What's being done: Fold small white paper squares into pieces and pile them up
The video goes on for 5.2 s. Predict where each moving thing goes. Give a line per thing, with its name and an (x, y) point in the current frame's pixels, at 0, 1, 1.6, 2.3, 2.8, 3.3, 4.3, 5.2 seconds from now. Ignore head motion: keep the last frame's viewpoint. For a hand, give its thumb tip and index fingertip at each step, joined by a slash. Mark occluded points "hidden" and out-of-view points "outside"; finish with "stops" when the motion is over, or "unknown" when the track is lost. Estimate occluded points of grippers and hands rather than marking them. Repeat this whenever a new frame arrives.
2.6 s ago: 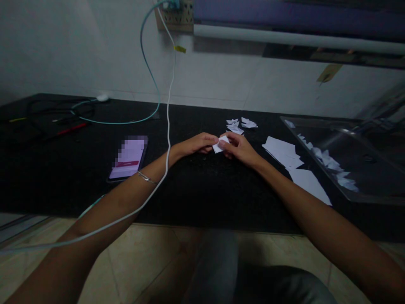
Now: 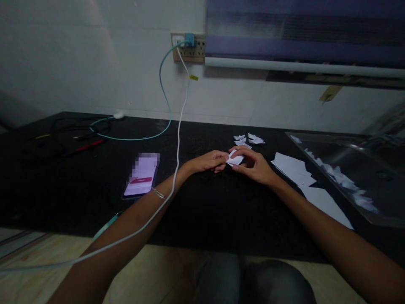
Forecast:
left hand: (234, 158)/(227, 166) (234, 158)/(227, 168) (234, 158)/(225, 166) (234, 161)/(226, 167) (234, 157)/(226, 166) (232, 147)/(224, 163) (233, 156)/(229, 165) (229, 153)/(221, 161)
right hand: (232, 168)/(231, 159) (234, 157)/(236, 158) (232, 160)/(237, 150) (231, 162)/(231, 164) (233, 161)/(232, 165) (234, 158)/(227, 156) (236, 155)/(234, 152) (235, 163)/(227, 161)

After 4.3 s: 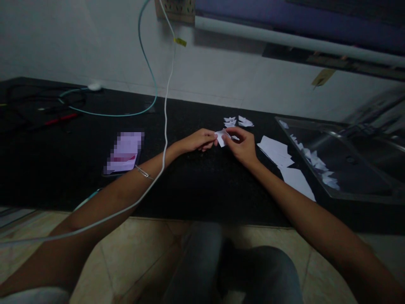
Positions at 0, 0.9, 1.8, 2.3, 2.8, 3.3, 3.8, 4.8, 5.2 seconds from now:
small folded white paper: (221, 138) (216, 140) (218, 147) (219, 146) (219, 142) (218, 141) (217, 139) (215, 146) (218, 146)
left hand: (220, 136)/(216, 146) (216, 133)/(208, 141) (221, 139)/(210, 148) (219, 139)/(209, 149) (222, 141)/(211, 149) (220, 137)/(212, 145) (218, 133)/(216, 136) (222, 140)/(213, 148) (224, 145)/(212, 153)
right hand: (223, 135)/(222, 133) (221, 143)/(213, 141) (215, 142)/(217, 146) (216, 142)/(220, 147) (218, 139)/(218, 141) (218, 141)/(221, 140) (219, 140)/(221, 139) (219, 139)/(225, 132) (221, 134)/(227, 131)

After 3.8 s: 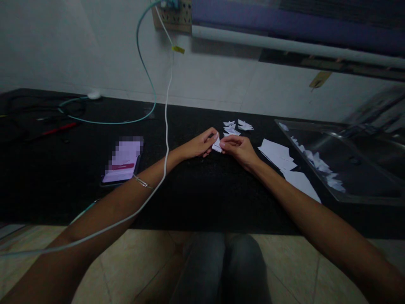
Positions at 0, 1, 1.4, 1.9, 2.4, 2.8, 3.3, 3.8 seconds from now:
small folded white paper: (217, 144) (216, 151) (219, 151) (214, 134) stops
left hand: (218, 138)/(216, 141) (222, 145)/(214, 153) (224, 150)/(212, 159) (217, 136)/(214, 144) stops
right hand: (219, 145)/(221, 144) (219, 145)/(226, 137) (221, 139)/(227, 135) (217, 144)/(214, 133) (214, 150)/(214, 131) (212, 153)/(213, 131) stops

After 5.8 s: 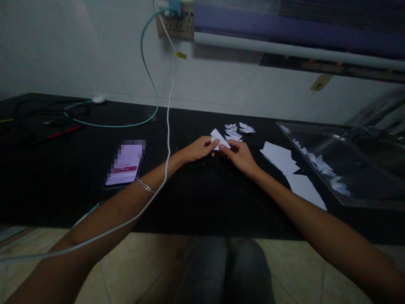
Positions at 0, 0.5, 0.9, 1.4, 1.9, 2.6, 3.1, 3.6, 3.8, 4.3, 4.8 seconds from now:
left hand: (223, 141)/(218, 153) (222, 143)/(221, 145) (223, 146)/(224, 143) (223, 142)/(213, 152) (223, 138)/(222, 143) (221, 140)/(221, 138) (222, 139)/(223, 141) (221, 138)/(220, 141) (220, 138)/(219, 141) (221, 141)/(221, 134) (220, 142)/(220, 135)
right hand: (218, 145)/(222, 152) (219, 147)/(223, 150) (220, 145)/(224, 148) (224, 141)/(224, 144) (226, 139)/(226, 139) (227, 138)/(228, 138) (228, 138)/(230, 138) (226, 138)/(228, 139) (224, 140)/(227, 140) (225, 141)/(229, 141) (226, 141)/(233, 139)

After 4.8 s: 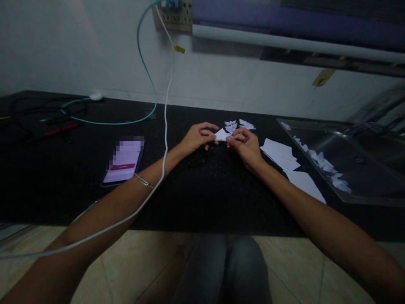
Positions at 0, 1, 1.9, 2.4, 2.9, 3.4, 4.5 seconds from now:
small folded white paper: (221, 135) (221, 133) (217, 135) (215, 139) (220, 132) (213, 134) (215, 135)
left hand: (219, 138)/(220, 131) (223, 133)/(221, 146) (219, 136)/(217, 138) (219, 141)/(217, 141) (222, 138)/(219, 139) (219, 141)/(214, 143) (222, 142)/(214, 144)
right hand: (225, 138)/(233, 136) (225, 136)/(232, 138) (224, 138)/(228, 134) (219, 146)/(224, 141) (225, 139)/(236, 134) (224, 138)/(227, 139) (222, 142)/(222, 142)

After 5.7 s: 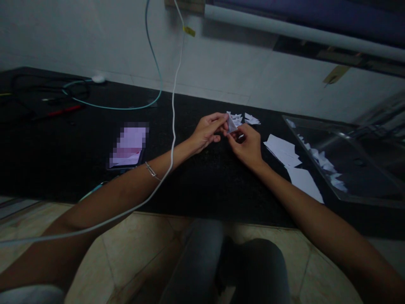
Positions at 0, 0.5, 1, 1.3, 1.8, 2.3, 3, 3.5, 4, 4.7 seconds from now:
small folded white paper: (232, 125) (226, 126) (227, 128) (225, 131) (226, 137) (227, 138) (227, 136) (225, 137) (222, 141) (225, 141)
left hand: (231, 115)/(229, 122) (226, 115)/(222, 125) (230, 122)/(227, 129) (228, 122)/(227, 129) (231, 128)/(227, 138) (231, 129)/(228, 139) (230, 131)/(227, 139) (225, 130)/(223, 134) (224, 130)/(222, 137) (234, 131)/(223, 139)
right hand: (228, 135)/(231, 139) (232, 129)/(229, 128) (227, 134)/(225, 132) (228, 132)/(223, 128) (225, 131)/(229, 132) (227, 132)/(229, 134) (231, 131)/(231, 134) (228, 132)/(228, 135) (226, 135)/(226, 137) (227, 133)/(229, 135)

